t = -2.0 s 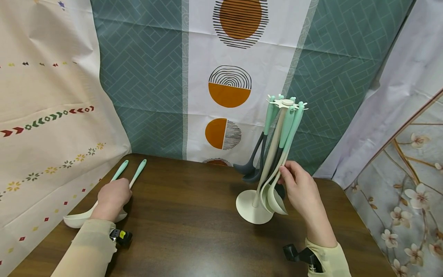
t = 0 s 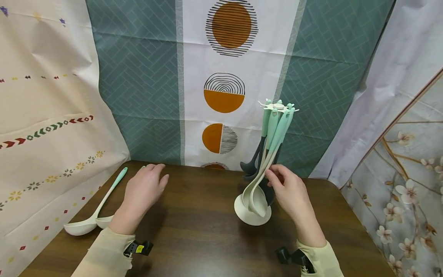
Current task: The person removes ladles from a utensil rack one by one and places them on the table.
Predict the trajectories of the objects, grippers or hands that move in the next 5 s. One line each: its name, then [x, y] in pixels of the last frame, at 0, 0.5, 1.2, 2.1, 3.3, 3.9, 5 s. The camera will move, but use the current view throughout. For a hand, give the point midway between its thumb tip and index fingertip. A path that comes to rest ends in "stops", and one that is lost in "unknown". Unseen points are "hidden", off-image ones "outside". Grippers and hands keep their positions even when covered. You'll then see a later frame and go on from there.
cream ladle with mint handle: [270, 160] [268, 161] [268, 161] [268, 161] [253, 158] stops
cream ladle with mint handle: [264, 160] [254, 144] stops
left hand: [162, 172] [187, 169] [213, 168] [237, 171] [247, 169] stops
right hand: [265, 172] [275, 166] [277, 155] [273, 164] [271, 172] stops

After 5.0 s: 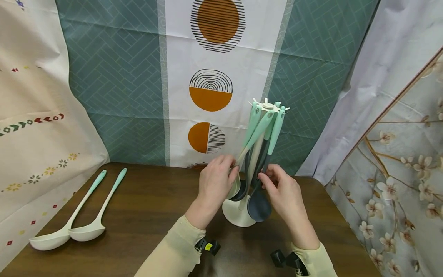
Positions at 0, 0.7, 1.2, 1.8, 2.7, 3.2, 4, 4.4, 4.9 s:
cream ladle with mint handle: [242, 156] [240, 156] [240, 155] [239, 152] [237, 153] [227, 155] [202, 165] [190, 166] [176, 172]
left hand: [234, 167] [232, 166] [233, 166] [232, 164] [229, 168] [221, 171] [196, 180] [183, 182] [169, 186]

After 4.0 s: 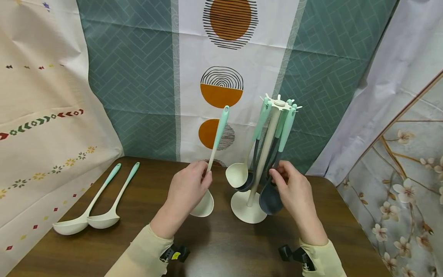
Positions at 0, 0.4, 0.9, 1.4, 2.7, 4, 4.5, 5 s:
cream ladle with mint handle: [211, 160] [200, 161] [186, 167] [174, 169] [156, 182] [148, 189] stops
left hand: [205, 175] [193, 177] [180, 180] [167, 181] [149, 192] [143, 200] stops

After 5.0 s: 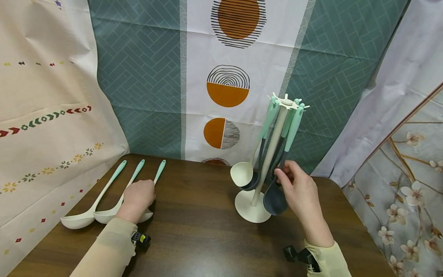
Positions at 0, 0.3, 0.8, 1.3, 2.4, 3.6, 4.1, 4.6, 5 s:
left hand: [148, 198] [148, 198] [148, 198] [147, 197] [158, 178] [207, 160] [227, 158] [241, 158] [249, 157]

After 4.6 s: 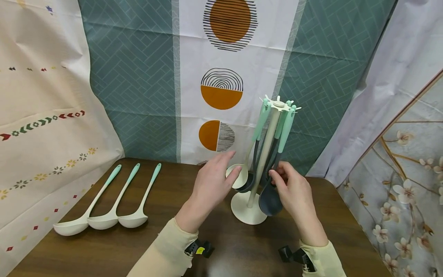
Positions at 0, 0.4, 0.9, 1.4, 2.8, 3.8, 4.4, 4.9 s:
cream ladle with mint handle: [251, 145] [251, 145] [251, 145] [251, 145] [251, 146] [246, 147] [238, 144] [232, 147]
left hand: [235, 160] [243, 158] [247, 154] [248, 152] [248, 156] [244, 155] [237, 154] [230, 156]

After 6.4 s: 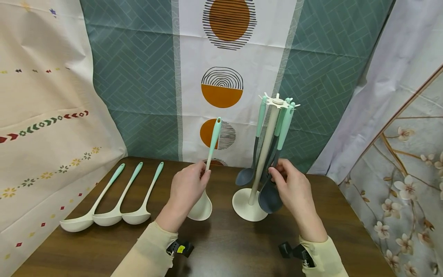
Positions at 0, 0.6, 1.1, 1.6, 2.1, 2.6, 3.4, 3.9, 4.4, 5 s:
cream ladle with mint handle: [208, 165] [199, 172] [195, 177] [189, 180] [184, 182] [180, 185] [175, 187] [173, 189] stops
left hand: [206, 173] [196, 178] [192, 182] [186, 184] [181, 186] [177, 189] [172, 191] [170, 193] stops

